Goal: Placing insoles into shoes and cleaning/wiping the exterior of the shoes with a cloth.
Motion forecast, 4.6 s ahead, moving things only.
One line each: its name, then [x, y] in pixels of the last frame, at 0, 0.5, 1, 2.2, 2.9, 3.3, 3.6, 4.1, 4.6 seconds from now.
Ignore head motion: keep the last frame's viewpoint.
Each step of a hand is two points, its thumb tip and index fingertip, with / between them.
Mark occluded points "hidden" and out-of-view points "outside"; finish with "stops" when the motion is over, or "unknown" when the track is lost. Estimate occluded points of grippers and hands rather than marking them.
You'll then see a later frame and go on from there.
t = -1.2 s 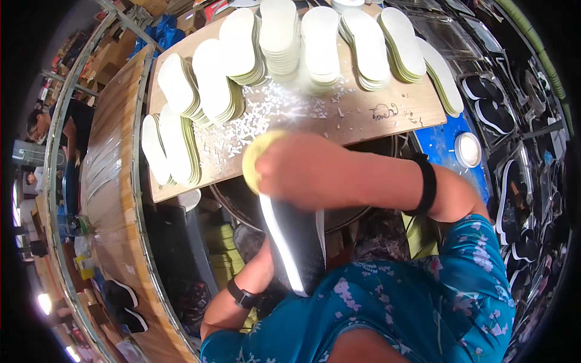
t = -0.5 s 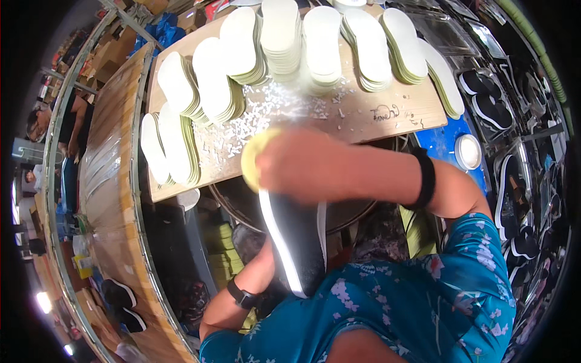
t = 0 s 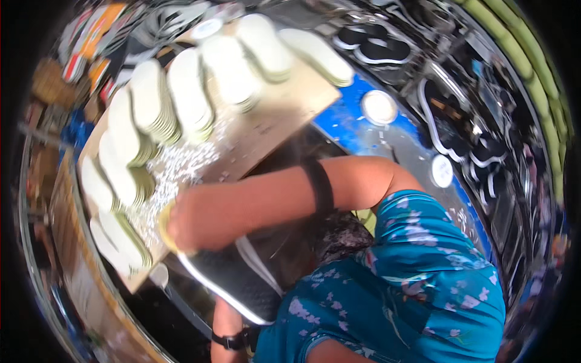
black slip-on shoe with white sole edge: hidden hidden [187, 284] [242, 240] stops
black slip-on shoe with white sole edge: hidden hidden [215, 253] [209, 271] stops
round yellow sponge: [171, 225] [375, 107] [381, 105] stops
white and yellow-green insole: [265, 43] [265, 43] [265, 43] [265, 43] [265, 43] [265, 43] [265, 43] [261, 30] [270, 35]
white and yellow-green insole: [318, 54] [318, 54] [318, 54] [318, 54] [318, 54] [318, 54] [318, 54] [321, 41] [328, 44]
right hand: [200, 233]/[200, 228] [381, 101]/[380, 98] [322, 186]/[313, 171] [349, 87]/[343, 71] [351, 76]/[346, 69] [343, 72]/[337, 67] [330, 73]/[331, 74] [333, 78]/[332, 77] [339, 79]/[338, 79]

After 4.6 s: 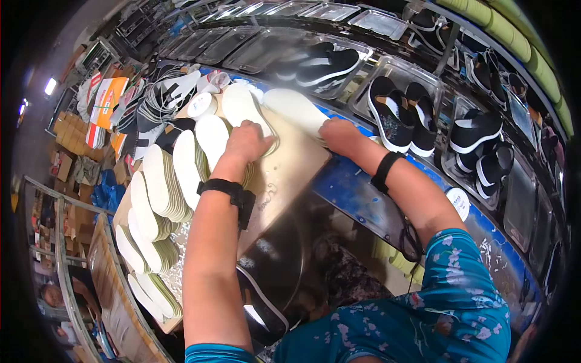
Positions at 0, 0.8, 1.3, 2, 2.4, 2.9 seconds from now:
black slip-on shoe with white sole edge: [261, 304] [261, 304] [261, 304] [243, 292] [246, 297] [100, 276]
black slip-on shoe with white sole edge: [221, 328] [221, 328] [221, 328] [218, 314] [216, 319] [98, 298]
white and yellow-green insole: [245, 113] outside outside [230, 322] hidden hidden
white and yellow-green insole: [298, 111] [268, 342] outside [233, 338] [238, 347] hidden
left hand: [274, 140]/[257, 130] outside outside [252, 337]/[250, 331] [228, 324]/[225, 313] [89, 294]/[85, 291]
right hand: [328, 137]/[328, 137] [385, 246]/[370, 244] outside [273, 332]/[273, 329] [254, 354]/[255, 350] [272, 129]/[266, 128]

